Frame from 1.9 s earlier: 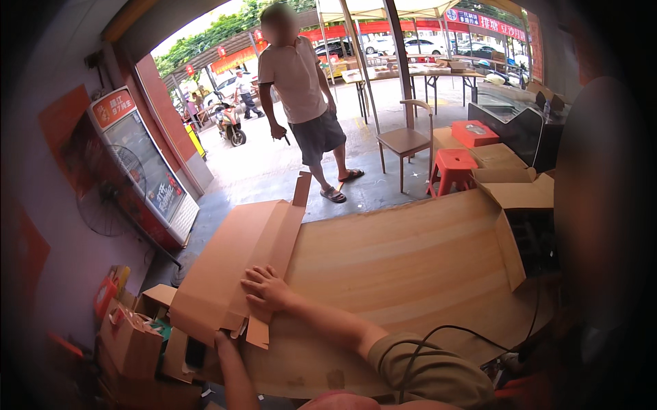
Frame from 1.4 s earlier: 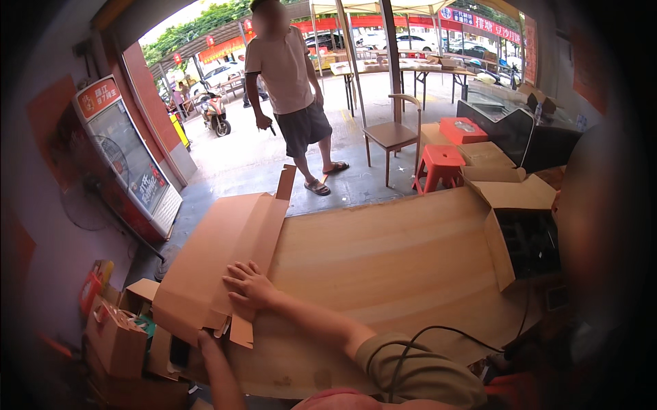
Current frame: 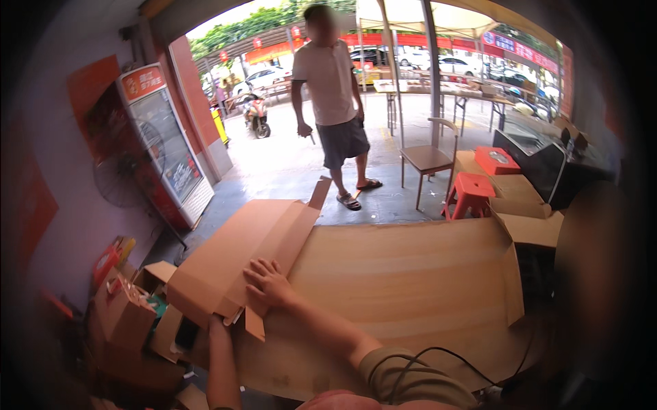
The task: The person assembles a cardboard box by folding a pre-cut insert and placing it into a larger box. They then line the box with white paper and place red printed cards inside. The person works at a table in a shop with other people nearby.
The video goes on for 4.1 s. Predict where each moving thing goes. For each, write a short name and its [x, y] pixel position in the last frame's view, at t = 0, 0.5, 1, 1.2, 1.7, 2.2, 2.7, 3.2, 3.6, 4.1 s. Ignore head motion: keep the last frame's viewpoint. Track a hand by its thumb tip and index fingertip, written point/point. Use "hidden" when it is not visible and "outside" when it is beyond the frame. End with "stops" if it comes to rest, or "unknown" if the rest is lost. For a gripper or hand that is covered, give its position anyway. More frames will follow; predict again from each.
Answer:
large flattened cardboard boxes: [246, 256] [239, 256] [244, 255] [244, 257] [237, 255] [337, 212] [375, 262] [377, 263] [370, 267] [370, 267]
flattened box with long red label: hidden hidden hidden hidden hidden hidden hidden [376, 311] [395, 295] [384, 297]
left hand: [212, 299]/[220, 291] [220, 290]/[227, 281] [224, 286]/[230, 276] [227, 288]/[233, 278] [238, 291]/[242, 280] [331, 303]/[330, 281] [361, 328]/[365, 313] [376, 339]/[366, 330] [361, 343]/[350, 344] [325, 317]/[320, 317]
right hand: [249, 287]/[246, 270] [254, 282]/[250, 264] [250, 288]/[251, 265] [251, 288]/[252, 265] [263, 290]/[263, 261] [331, 277]/[328, 263] [397, 309]/[393, 307] [359, 329]/[354, 303] [349, 310]/[345, 287] [340, 325]/[325, 308]

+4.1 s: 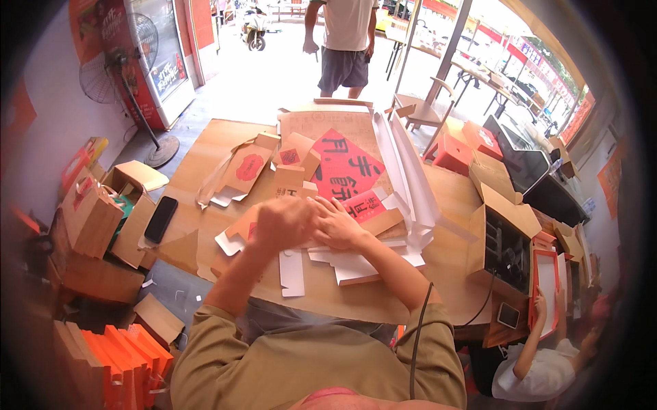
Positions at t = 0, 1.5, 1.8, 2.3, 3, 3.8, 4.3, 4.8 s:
flattened box with long red label: [361, 211] [359, 212] [360, 213] [363, 213] [371, 211] [361, 205] [355, 204] [355, 199]
small flattened box with red diamond: [242, 230] [241, 179] [231, 176] [284, 171] [314, 188] stops
small flattened box with red oval label: [243, 170] [223, 204] [216, 208] [268, 209] [286, 220] hidden hidden hidden
left hand: [311, 211]/[306, 211] [234, 183]/[226, 178] [220, 183]/[219, 180] [264, 177]/[265, 170] [292, 193]/[286, 177] [301, 204]/[292, 183] stops
right hand: [314, 231]/[302, 211] [307, 234]/[298, 215] [308, 236]/[298, 218] [309, 236]/[302, 217] [312, 224]/[323, 208] [314, 221]/[330, 212] [314, 248]/[321, 209] [334, 243]/[326, 202]

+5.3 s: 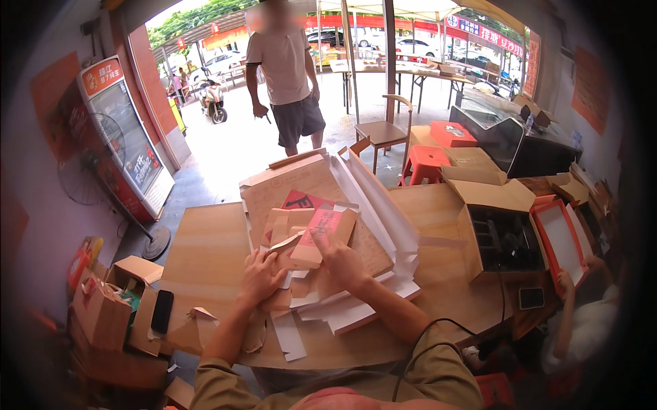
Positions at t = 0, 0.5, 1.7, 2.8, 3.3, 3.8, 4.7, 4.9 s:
large flattened cardboard boxes: [320, 228] [320, 228] [320, 228] [320, 228] [320, 228] [320, 228] [324, 242] [326, 240]
flattened box with long red label: [323, 234] [307, 243] stops
torn cardboard strip: [256, 344] [256, 344] [256, 344] [245, 316] [351, 196] hidden hidden hidden
small torn cardboard scrap: [201, 314] [201, 314] [233, 194] hidden hidden hidden hidden hidden
left hand: [285, 271]/[274, 254] [293, 259]/[286, 244] [247, 178]/[247, 182] [231, 280]/[229, 282] [322, 182]/[320, 180] [316, 225]/[319, 206] [248, 250]/[253, 250] [247, 243]/[248, 241]
right hand: [330, 258]/[316, 230] [308, 279]/[305, 259] [310, 289]/[305, 264] [303, 287]/[300, 264] [298, 288]/[295, 265] [297, 289]/[295, 265] [301, 292]/[298, 263] [302, 293]/[299, 263]

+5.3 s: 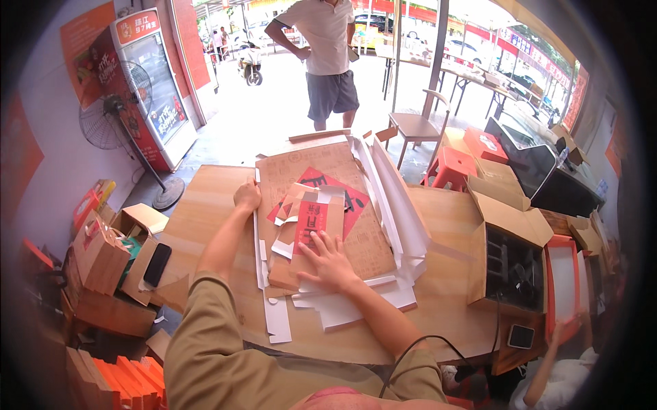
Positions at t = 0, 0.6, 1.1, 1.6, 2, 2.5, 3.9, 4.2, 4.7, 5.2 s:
large flattened cardboard boxes: [331, 220] [332, 221] [336, 232] [329, 235] [316, 241] [322, 245] [317, 244] [321, 245] [312, 239] [314, 239]
flattened box with long red label: [317, 224] [317, 224] [340, 225] [342, 232] [330, 235] [343, 231] [355, 211] stops
left hand: [257, 185]/[253, 181] [257, 174]/[260, 181] [264, 186]/[258, 193] [251, 208]/[242, 206] [227, 237]/[215, 230] [313, 289]/[342, 256] [250, 274]/[224, 253] [257, 271]/[241, 256] [264, 272]/[262, 264] [267, 269]/[265, 265]

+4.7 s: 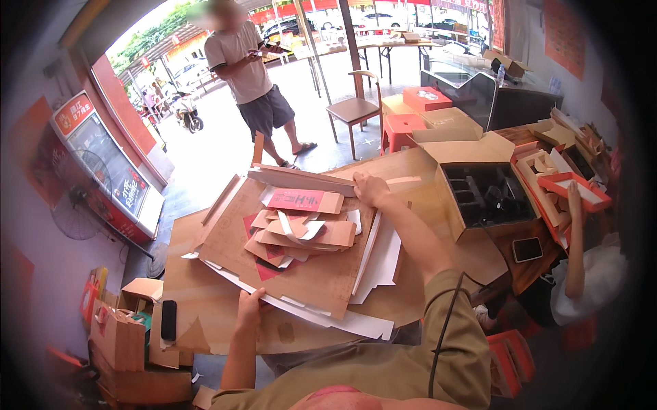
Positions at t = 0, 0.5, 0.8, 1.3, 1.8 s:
large flattened cardboard boxes: [293, 244] [294, 242] [299, 249] [306, 244] [306, 248]
left hand: [263, 288]/[259, 282] [265, 285]/[262, 283] [263, 287]/[258, 285] [257, 285]/[253, 276] [258, 277]/[253, 267]
right hand: [356, 189]/[357, 182] [358, 184]/[355, 182] [360, 191]/[358, 189] [367, 192]/[363, 190] [377, 207]/[374, 199]

